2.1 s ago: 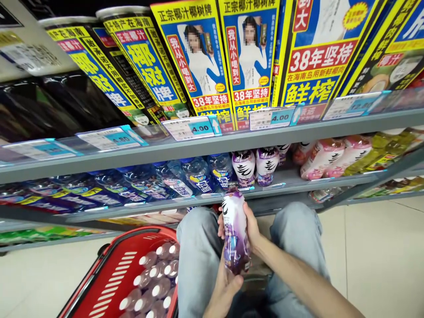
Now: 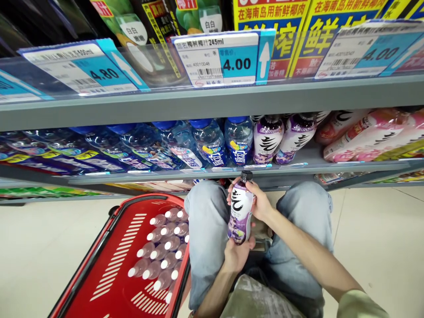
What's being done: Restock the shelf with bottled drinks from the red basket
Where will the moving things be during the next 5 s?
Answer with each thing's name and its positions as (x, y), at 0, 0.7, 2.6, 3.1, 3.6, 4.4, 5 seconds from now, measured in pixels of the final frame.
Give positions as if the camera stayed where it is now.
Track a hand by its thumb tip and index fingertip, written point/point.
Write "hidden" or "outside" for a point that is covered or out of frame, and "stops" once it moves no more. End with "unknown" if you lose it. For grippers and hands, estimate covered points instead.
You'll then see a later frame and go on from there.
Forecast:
purple and white sparkling water bottle with black cap: (240, 210) (243, 219) (376, 167) (318, 140) (316, 136) (314, 136) (312, 135)
left hand: (231, 237)/(245, 229) (242, 235)/(245, 263) unknown
right hand: (245, 185)/(236, 186) (246, 193)/(244, 198) outside (337, 112)/(338, 110) (327, 106)/(331, 100) (323, 108)/(334, 95) (322, 104)/(328, 97)

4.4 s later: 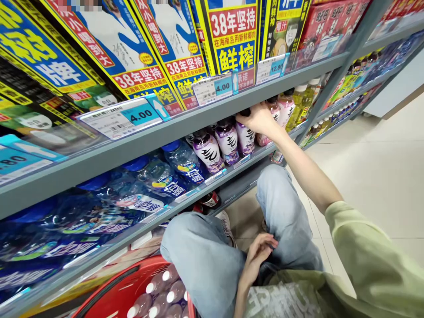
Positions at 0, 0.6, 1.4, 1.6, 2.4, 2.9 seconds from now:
left hand: (270, 248)/(274, 239) (272, 246)/(275, 237) (274, 245)/(276, 235) (275, 244)/(277, 235) (274, 248)/(274, 240) (240, 274)/(243, 262)
right hand: (236, 116)/(238, 106) (234, 114)/(236, 108) (232, 113)/(235, 104) (231, 113)/(237, 101) (186, 242)/(171, 249) (194, 254)/(180, 254)

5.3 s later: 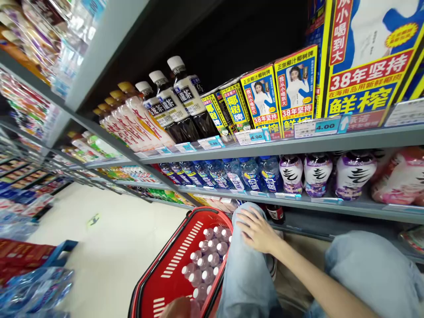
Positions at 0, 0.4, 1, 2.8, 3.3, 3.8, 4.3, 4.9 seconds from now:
clear drink bottle with blue label and white cap: hidden (185, 264) (210, 211) (320, 261) (326, 263) (324, 266) (330, 272) (341, 282)
right hand: (241, 234)/(234, 226) (240, 236)/(233, 229) (233, 249)/(236, 206) (298, 280)/(302, 273) (310, 276)/(305, 270) (313, 294)/(308, 280) (341, 262)/(315, 276) (339, 263)/(323, 294)

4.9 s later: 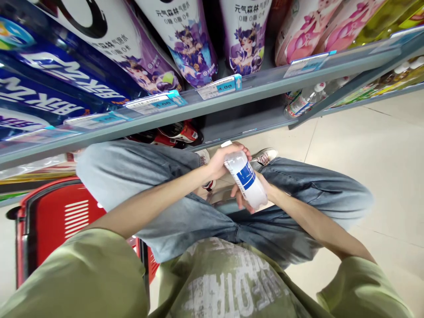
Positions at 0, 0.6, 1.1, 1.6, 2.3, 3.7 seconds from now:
right hand: (244, 163)/(234, 195) (244, 168)/(231, 178) (248, 162)/(227, 176) (247, 165)/(233, 174) (240, 174)/(240, 168) (242, 171)/(238, 168)

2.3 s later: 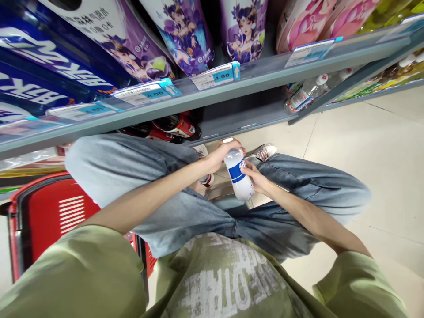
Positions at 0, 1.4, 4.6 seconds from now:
left hand: (243, 145)/(242, 148) (244, 151)/(242, 150) (221, 107)/(221, 99)
right hand: (238, 169)/(238, 164) (240, 166)/(236, 164) (228, 193)/(222, 187)

